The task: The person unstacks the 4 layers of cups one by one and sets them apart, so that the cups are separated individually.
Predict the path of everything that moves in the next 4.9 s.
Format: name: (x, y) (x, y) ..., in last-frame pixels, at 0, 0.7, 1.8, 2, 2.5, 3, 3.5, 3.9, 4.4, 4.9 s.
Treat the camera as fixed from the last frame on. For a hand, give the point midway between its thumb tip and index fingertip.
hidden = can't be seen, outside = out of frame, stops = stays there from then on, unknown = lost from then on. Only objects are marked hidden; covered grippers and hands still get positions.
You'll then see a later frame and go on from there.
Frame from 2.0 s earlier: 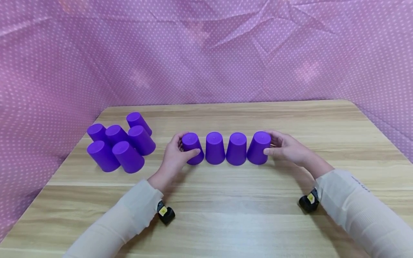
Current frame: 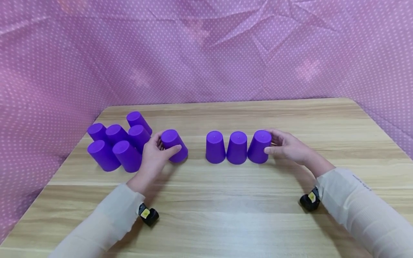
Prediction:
purple plastic cup: (175, 145) (164, 147) (154, 151) (151, 153) (144, 156) stops
left hand: (172, 140) (161, 141) (151, 144) (147, 146) (141, 147) (138, 147) (137, 147) (136, 147) (136, 145) (135, 137)

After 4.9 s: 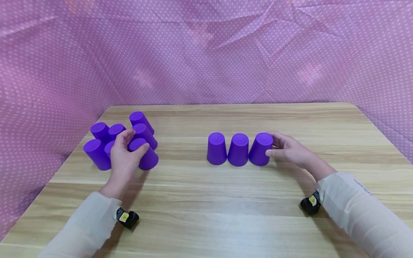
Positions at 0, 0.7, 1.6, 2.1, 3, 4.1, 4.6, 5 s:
purple plastic cup: (217, 148) (217, 148) (217, 148) (217, 148) (217, 149) (199, 155) (175, 161) (139, 163)
left hand: (138, 137) (153, 128) (191, 127) (208, 132) (216, 138) (196, 142) (169, 150) (130, 151)

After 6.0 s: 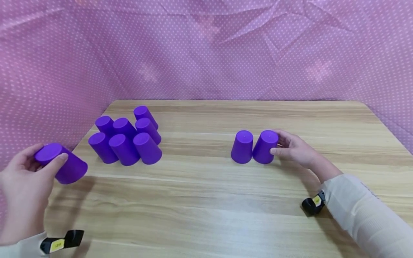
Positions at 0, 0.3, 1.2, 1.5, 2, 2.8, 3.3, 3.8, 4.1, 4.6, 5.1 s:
purple plastic cup: (64, 164) (66, 161) (82, 153) (83, 153) (86, 153) stops
left hand: (52, 150) (57, 148) (74, 142) (74, 142) (76, 142) (78, 141) (79, 142) (71, 128) (82, 118) (122, 104) (210, 115)

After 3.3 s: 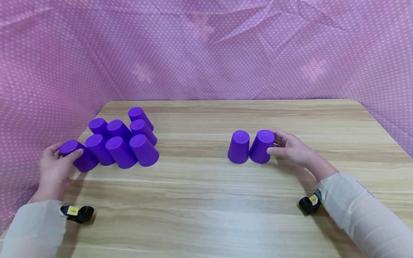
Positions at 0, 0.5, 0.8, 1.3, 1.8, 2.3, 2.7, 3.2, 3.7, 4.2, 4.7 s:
purple plastic cup: (239, 147) (239, 147) (239, 147) (239, 147) (239, 147) (239, 147) (240, 147) (241, 147) (233, 148) (220, 152) (205, 156)
left hand: (71, 145) (63, 132) (74, 121) (115, 106) (206, 116) (236, 129) (241, 135) (243, 137) (235, 138) (220, 141) (202, 144)

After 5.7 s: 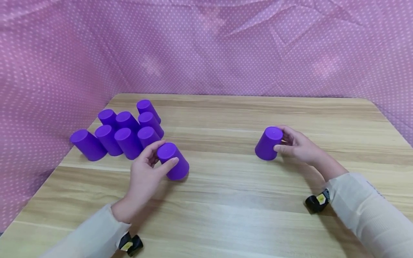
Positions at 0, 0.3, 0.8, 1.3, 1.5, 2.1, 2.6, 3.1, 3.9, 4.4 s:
purple plastic cup: (174, 161) (158, 165) (132, 166) (112, 164) (112, 163) (111, 159) stops
purple plastic cup: (268, 143) (268, 143) (268, 143) (268, 143) (268, 143) (268, 143) (268, 143) (268, 144) (259, 135) (245, 129)
left hand: (169, 150) (152, 153) (124, 155) (105, 152) stops
right hand: (269, 139) (269, 139) (269, 139) (269, 139) (269, 139) (268, 140) (268, 139) (268, 139) (259, 128) (245, 124)

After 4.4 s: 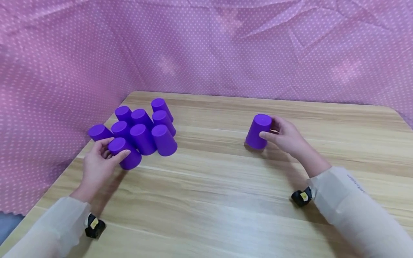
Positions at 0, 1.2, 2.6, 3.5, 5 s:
purple plastic cup: (259, 132) (225, 125) (188, 123) (181, 124) (181, 127)
right hand: (259, 126) (224, 120) (185, 117) (178, 118) (176, 122)

